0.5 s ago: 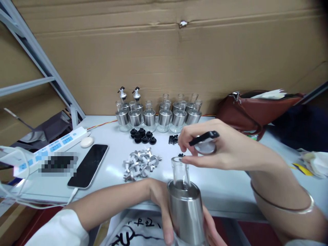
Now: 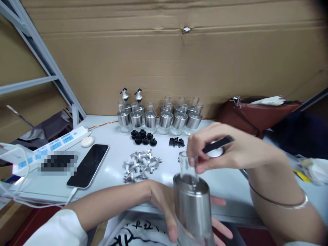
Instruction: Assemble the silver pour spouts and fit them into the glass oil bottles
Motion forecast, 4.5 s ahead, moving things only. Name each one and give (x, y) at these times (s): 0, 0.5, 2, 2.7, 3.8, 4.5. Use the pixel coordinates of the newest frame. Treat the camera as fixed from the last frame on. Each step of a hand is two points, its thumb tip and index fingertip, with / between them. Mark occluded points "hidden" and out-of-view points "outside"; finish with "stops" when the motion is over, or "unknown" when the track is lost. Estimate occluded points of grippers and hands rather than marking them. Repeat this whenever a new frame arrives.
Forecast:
glass oil bottle with steel sleeve: (193, 208) (150, 112) (153, 107) stops
silver pour spout: (215, 150) (175, 90) (167, 141) (175, 156) (176, 160) (175, 160)
black spout lever: (218, 143) (175, 83) (166, 139) (179, 149) (180, 153) (180, 152)
left hand: (172, 239)/(234, 214) (202, 227)/(220, 222) (202, 222)/(217, 220) (186, 168)/(191, 170) (189, 165)/(178, 178) (189, 165)/(177, 176)
right hand: (195, 172)/(207, 166) (160, 94)/(166, 93) (156, 143)/(158, 144) (177, 159)/(165, 141) (181, 159)/(172, 151) (179, 153)/(179, 158)

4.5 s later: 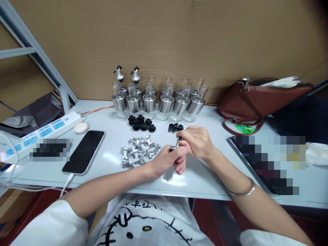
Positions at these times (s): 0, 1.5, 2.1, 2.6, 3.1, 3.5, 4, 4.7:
silver pour spout: (175, 146) (181, 154) (181, 153) (176, 147) (177, 146) (180, 147) (179, 146) (188, 166)
black spout lever: (180, 138) (187, 129) (185, 129) hidden hidden hidden hidden hidden
black spout stopper: (171, 150) (176, 157) (176, 156) (170, 150) hidden hidden hidden hidden
left hand: (189, 151)/(177, 161) (193, 162)/(184, 164) (192, 160)/(181, 165) (187, 156)/(176, 157) (182, 159)/(171, 161) (187, 162)/(179, 164) (188, 159)/(184, 164) (203, 183)/(196, 180)
right hand: (180, 138)/(179, 143) (194, 124)/(187, 122) (189, 119)/(185, 118) (179, 136)/(175, 141) (176, 137)/(181, 144) (174, 133)/(189, 141) (178, 133)/(177, 132) (181, 138)/(179, 141)

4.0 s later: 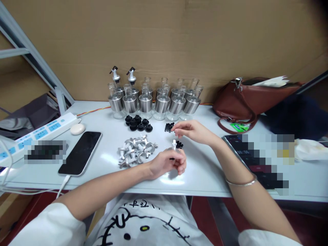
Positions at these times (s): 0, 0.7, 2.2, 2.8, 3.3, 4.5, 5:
silver pour spout: (174, 145) (184, 164) (178, 150) (174, 146) (166, 163) (167, 137) (169, 133)
small black spout cap: (173, 132) (176, 139) hidden hidden hidden hidden hidden
black spout stopper: hidden hidden hidden (168, 147) (161, 162) (162, 137) (162, 133)
left hand: (183, 158)/(180, 163) (197, 180)/(191, 178) (188, 165)/(175, 167) (173, 154)/(168, 155) (161, 168)/(150, 166) (152, 136)/(153, 139) (155, 129)/(153, 134)
right hand: (174, 132)/(174, 132) (177, 138)/(175, 140) (175, 132)/(175, 138) (169, 138)/(181, 151) (166, 163)/(179, 168) (161, 131)/(178, 140) (169, 125)/(169, 138)

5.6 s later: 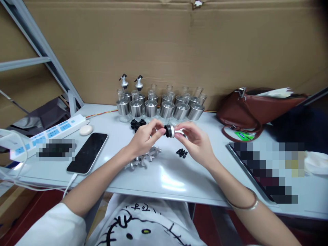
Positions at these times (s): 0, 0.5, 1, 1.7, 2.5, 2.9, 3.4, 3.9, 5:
silver pour spout: (174, 131) (175, 131) (179, 125) (176, 124) (152, 147) (150, 143) (150, 143) hidden hidden
black spout stopper: (168, 131) (168, 129) (153, 113) (144, 125) hidden hidden hidden hidden hidden
glass oil bottle with steel sleeve: (140, 99) (140, 99) (140, 99) (140, 99) (140, 99) (140, 99) (140, 99) (140, 99) (156, 93)
silver pour spout: (139, 83) (139, 83) (139, 83) (139, 83) (139, 83) (139, 83) (139, 83) (139, 83) (169, 30)
black spout lever: (139, 77) (139, 77) (139, 77) (139, 77) (139, 77) (139, 77) (139, 77) (139, 77) outside
left hand: (166, 130)/(163, 131) (168, 132)/(166, 126) (151, 116)/(154, 113) (146, 126)/(148, 126) (145, 129)/(147, 128) (145, 128)/(146, 127) (146, 128)/(147, 129) (132, 97)/(132, 93) outside/(172, 26)
right hand: (176, 134)/(175, 131) (178, 134)/(176, 135) (185, 123)/(183, 123) (183, 125)/(185, 122) (158, 147)/(160, 148) (155, 148)/(155, 148) (157, 149)/(153, 145) (159, 143)/(155, 140) (182, 134)/(181, 119)

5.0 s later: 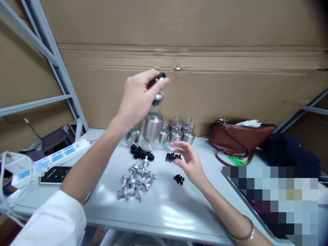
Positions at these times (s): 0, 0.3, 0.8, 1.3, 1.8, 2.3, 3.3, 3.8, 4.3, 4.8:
glass oil bottle with steel sleeve: (152, 127) (168, 174) (181, 209) (167, 184) (164, 181) (169, 192) (172, 204) (168, 189) (173, 177) (141, 130)
silver pour spout: (158, 93) (176, 143) (168, 170) (163, 148) (164, 151) (162, 148) (165, 153) (161, 154) (169, 155) (124, 113)
black spout lever: (158, 78) (176, 133) (164, 163) (162, 141) (164, 146) (161, 141) (161, 143) (159, 150) (170, 155) (124, 111)
left hand: (165, 81)/(160, 93) (189, 136)/(178, 144) (175, 189)/(167, 181) (180, 148)/(168, 158) (182, 145)/(175, 159) (181, 146)/(169, 159) (176, 135)/(167, 155) (177, 144)/(172, 160) (183, 151)/(177, 150) (136, 110)/(133, 110)
right hand: (174, 159)/(174, 146) (162, 195)/(157, 166) (196, 219)/(168, 222) (169, 198)/(155, 187) (157, 192)/(154, 183) (169, 195)/(157, 194) (194, 213)/(156, 206) (181, 201)/(155, 188) (182, 182)/(158, 170) (189, 144)/(181, 145)

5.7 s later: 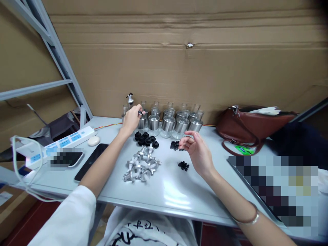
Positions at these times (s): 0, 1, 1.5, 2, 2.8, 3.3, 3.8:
silver pour spout: (140, 114) (165, 141) (160, 140) (160, 140) (151, 134) (145, 130) hidden
black spout lever: (141, 113) (195, 202) hidden hidden (175, 136) (180, 145) (184, 144)
left hand: (142, 111)/(142, 111) (171, 150)/(170, 141) (169, 144)/(166, 142) (169, 144)/(165, 141) (134, 119)/(131, 121) (149, 131)/(147, 129) (149, 130)/(148, 130)
right hand: (193, 133)/(187, 135) (172, 144)/(169, 142) (193, 206)/(189, 188) unknown

